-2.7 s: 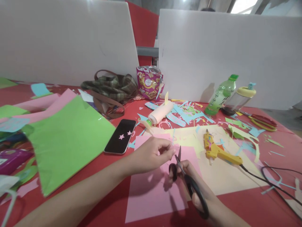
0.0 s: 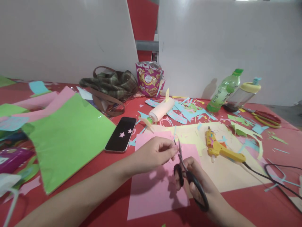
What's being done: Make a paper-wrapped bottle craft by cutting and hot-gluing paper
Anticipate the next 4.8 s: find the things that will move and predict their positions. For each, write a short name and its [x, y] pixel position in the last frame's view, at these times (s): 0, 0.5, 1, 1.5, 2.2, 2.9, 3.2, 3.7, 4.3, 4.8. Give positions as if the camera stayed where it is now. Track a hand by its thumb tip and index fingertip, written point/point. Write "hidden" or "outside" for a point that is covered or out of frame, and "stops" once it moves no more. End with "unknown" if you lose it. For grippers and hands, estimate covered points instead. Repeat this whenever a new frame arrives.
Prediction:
black-handled scissors: [183, 166] [185, 164] [185, 168] [184, 170] [183, 171] [183, 170] [184, 167] [200, 156] [196, 160] [200, 156]
small pink paper piece: [178, 149] [181, 152] [182, 155] [180, 157] [180, 156] [179, 156] [179, 155] [185, 166] [183, 168] [186, 163]
left hand: [179, 150]/[171, 162] [182, 150]/[175, 164] [181, 154]/[181, 168] [181, 155]/[178, 171] [180, 154]/[177, 172] [180, 154]/[177, 170] [180, 154]/[176, 169] [187, 168]/[183, 182] [181, 165]/[177, 172] [187, 163]/[182, 172]
right hand: [193, 184]/[185, 174] [195, 182]/[187, 174] [193, 181]/[184, 177] [186, 183]/[180, 177] [183, 180]/[181, 181] [179, 180]/[181, 181] [182, 175]/[185, 175] [187, 166]/[197, 159] [184, 171]/[194, 163] [188, 164]/[199, 159]

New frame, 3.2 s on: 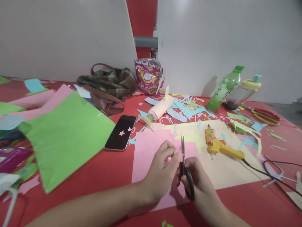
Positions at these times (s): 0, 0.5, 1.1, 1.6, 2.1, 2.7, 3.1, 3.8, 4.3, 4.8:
black-handled scissors: [184, 165] [200, 153] [196, 157] [200, 154] [191, 159] [186, 165] stops
small pink paper piece: [179, 153] [185, 164] [183, 166] [186, 160] [178, 145] stops
left hand: [180, 152]/[177, 167] [187, 165]/[184, 179] [181, 163]/[177, 169] [187, 160]/[182, 170] [179, 144]/[175, 155] [178, 143]/[173, 155] [178, 144]/[175, 157] stops
right hand: [183, 173]/[185, 173] [187, 163]/[197, 157] [184, 168]/[194, 161] [188, 162]/[199, 157] [185, 169]/[193, 161] [194, 183]/[187, 171] [194, 182]/[187, 170] [195, 185]/[185, 171] [197, 181]/[188, 171] [193, 179]/[188, 171]

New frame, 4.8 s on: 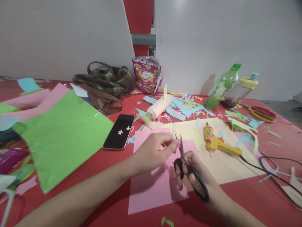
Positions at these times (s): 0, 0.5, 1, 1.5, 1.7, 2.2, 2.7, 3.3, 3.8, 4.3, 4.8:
black-handled scissors: [184, 161] [183, 163] [182, 164] [186, 161] [186, 161] [185, 162] [183, 162] [183, 161] [198, 151] stops
small pink paper piece: [178, 143] [177, 145] [176, 145] [181, 145] [181, 145] [180, 147] [180, 148] [180, 149] [185, 159] [184, 161] [185, 158]
left hand: [177, 142]/[174, 155] [177, 145]/[170, 156] [177, 146]/[170, 156] [181, 145]/[176, 160] [182, 145]/[177, 160] [181, 145]/[178, 159] [180, 145]/[177, 162] [180, 147]/[178, 162] [188, 159]/[184, 173] [184, 158]/[179, 169] [186, 158]/[181, 166]
right hand: [192, 176]/[187, 168] [191, 179]/[185, 170] [190, 180]/[187, 171] [196, 176]/[187, 168] [196, 177]/[187, 168] [190, 174]/[185, 168] [186, 174]/[184, 170] [182, 169]/[186, 167] [186, 160]/[195, 154] [184, 162]/[194, 156] [187, 159]/[198, 155]

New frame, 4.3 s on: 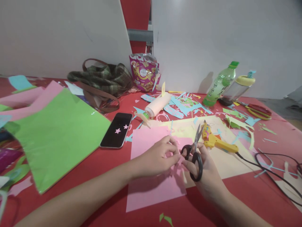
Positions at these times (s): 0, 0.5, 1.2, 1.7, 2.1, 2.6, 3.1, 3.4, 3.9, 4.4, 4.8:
black-handled scissors: [194, 150] [196, 149] [196, 149] [196, 149] [195, 150] [193, 149] [182, 162] stops
small pink paper piece: [181, 159] [183, 156] [182, 156] [182, 156] [182, 156] [180, 152] [172, 137] [174, 139] [175, 140] stops
left hand: [182, 156]/[177, 167] [184, 155]/[179, 164] [183, 156]/[176, 170] [183, 156]/[176, 170] [183, 157]/[179, 172] [179, 150]/[175, 162] [173, 137]/[167, 149] [173, 140]/[168, 151] [174, 142]/[169, 153] stops
right hand: [182, 160]/[192, 153] [185, 157]/[195, 152] [184, 156]/[195, 152] [185, 156]/[196, 152] [183, 158]/[194, 152] [182, 160]/[192, 154] [185, 179]/[181, 163] [189, 175]/[181, 164] [189, 176]/[182, 164] [189, 176]/[181, 165] [186, 173]/[182, 166]

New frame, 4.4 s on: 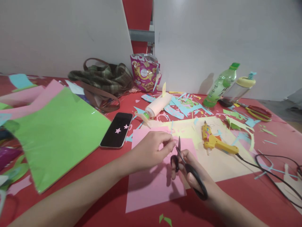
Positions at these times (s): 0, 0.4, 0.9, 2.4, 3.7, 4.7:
black-handled scissors: [183, 161] [182, 161] [180, 160] [182, 159] [180, 162] [198, 150]
small pink paper piece: [176, 142] [175, 143] [173, 142] [176, 145] [177, 149] [184, 158]
left hand: [175, 142]/[169, 153] [173, 144]/[168, 154] [174, 142]/[167, 155] [177, 145]/[173, 158] [176, 148]/[170, 161] [184, 161]/[175, 173]
right hand: [189, 176]/[182, 166] [186, 174]/[182, 167] [189, 175]/[185, 168] [188, 173]/[184, 166] [177, 170]/[182, 168] [185, 159]/[194, 153]

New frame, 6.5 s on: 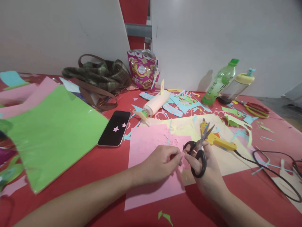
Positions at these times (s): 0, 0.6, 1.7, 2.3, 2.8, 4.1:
black-handled scissors: [200, 146] [198, 147] [181, 157] stops
small pink paper piece: [183, 155] [183, 154] [174, 139] [175, 142] stops
left hand: [181, 156]/[178, 169] [182, 155]/[175, 168] [171, 141]/[164, 151] [173, 143]/[166, 153] [169, 145]/[162, 153] [172, 146]/[164, 154]
right hand: [186, 153]/[196, 150] [184, 155]/[194, 151] [186, 173]/[182, 163] [189, 175]/[181, 164] [186, 174]/[181, 167] [187, 173]/[183, 168]

